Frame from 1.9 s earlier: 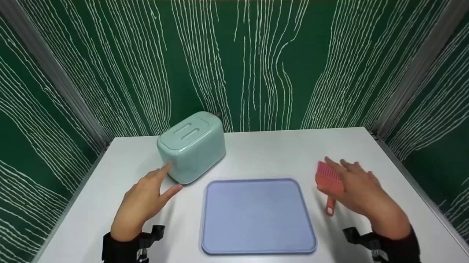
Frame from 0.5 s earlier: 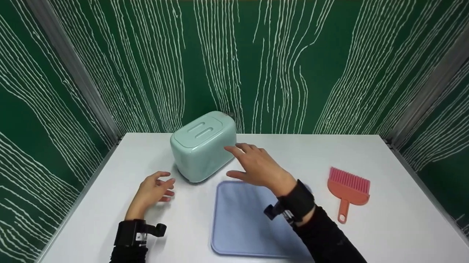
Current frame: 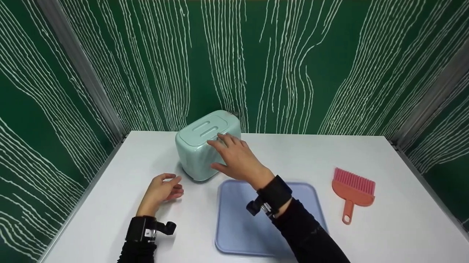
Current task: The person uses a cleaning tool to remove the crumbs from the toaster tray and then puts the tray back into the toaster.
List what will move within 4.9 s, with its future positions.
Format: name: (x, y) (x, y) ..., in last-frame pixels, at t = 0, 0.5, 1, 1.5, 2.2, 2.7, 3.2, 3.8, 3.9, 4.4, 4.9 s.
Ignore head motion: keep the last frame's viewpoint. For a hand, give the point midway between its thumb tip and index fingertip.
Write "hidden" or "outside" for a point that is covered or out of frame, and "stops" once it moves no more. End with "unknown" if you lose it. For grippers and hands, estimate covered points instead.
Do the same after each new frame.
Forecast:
left hand: (188, 176) (191, 177) (193, 175) (196, 175) (199, 173) stops
right hand: (219, 153) (211, 150) (207, 148) stops

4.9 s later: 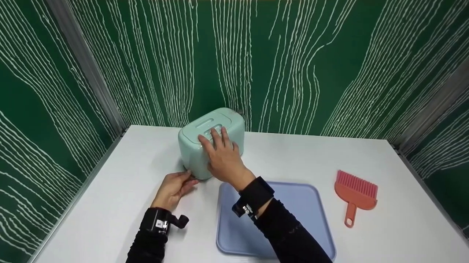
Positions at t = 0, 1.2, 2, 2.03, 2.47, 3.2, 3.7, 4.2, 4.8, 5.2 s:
left hand: (202, 172) (200, 174) (195, 175) (195, 175) (195, 174) (192, 174) (191, 174) (191, 177) (189, 179) (187, 179)

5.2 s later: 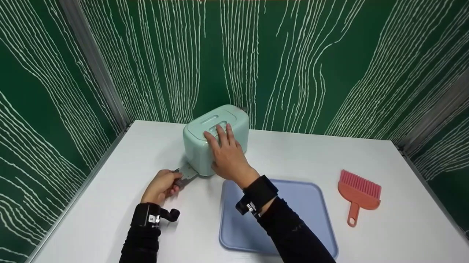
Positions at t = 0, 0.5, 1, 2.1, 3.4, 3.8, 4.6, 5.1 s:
metal crumb tray with dark handle: (185, 174) (184, 174) (183, 175) (180, 176) (177, 180) (176, 181) (173, 182) (172, 183)
left hand: (191, 175) (190, 176) (187, 177) (183, 181) (175, 185) (173, 186) (170, 189) (167, 191)

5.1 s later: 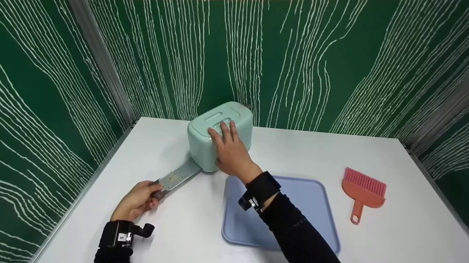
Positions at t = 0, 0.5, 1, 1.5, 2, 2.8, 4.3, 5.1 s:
metal crumb tray with dark handle: (177, 178) (176, 179) (175, 181) (177, 181) (179, 180) (183, 180) (200, 180) (210, 176)
left hand: (171, 186) (170, 188) (170, 189) (172, 188) (173, 187) (177, 187) (192, 185) (203, 182)
right hand: (223, 142) (223, 142) (223, 142) (223, 142) (225, 142) (229, 148) (285, 166) (315, 170)

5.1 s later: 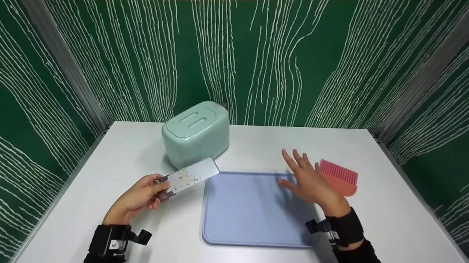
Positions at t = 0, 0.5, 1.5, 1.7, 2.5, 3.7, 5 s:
metal crumb tray with dark handle: (188, 178) (198, 173) (222, 166) (225, 166) (225, 167) (225, 168) (237, 179)
orange hand brush with pink bristles: (338, 181) (338, 181) (338, 181) (338, 181) (338, 174) (336, 162) (305, 153)
left hand: (181, 184) (190, 179) (211, 171) (213, 171) (215, 171) (215, 172) (227, 180)
right hand: (291, 164) (314, 170) (341, 198) (341, 199) (352, 195) (354, 177) (331, 169)

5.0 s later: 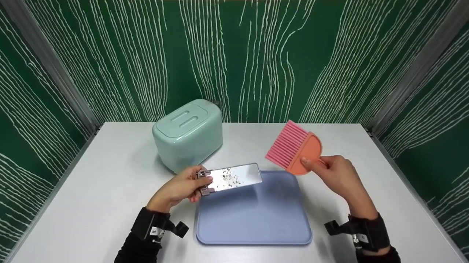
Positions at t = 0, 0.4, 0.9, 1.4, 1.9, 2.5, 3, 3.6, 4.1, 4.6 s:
metal crumb tray with dark handle: (230, 178) (236, 184) (232, 195) (224, 193) (222, 193) (223, 190) (226, 189) (228, 188) stops
orange hand brush with pink bristles: (298, 150) (278, 162) (260, 173) (253, 178) (250, 181) (253, 181) (256, 180) (258, 181) (260, 181) (262, 181)
left hand: (220, 179) (227, 184) (235, 189) (234, 189) (234, 190) (231, 188) (228, 187) (226, 185) stops
right hand: (324, 166) (305, 175) (285, 185) (277, 189) (275, 193) (280, 192) (283, 190) (286, 189) stops

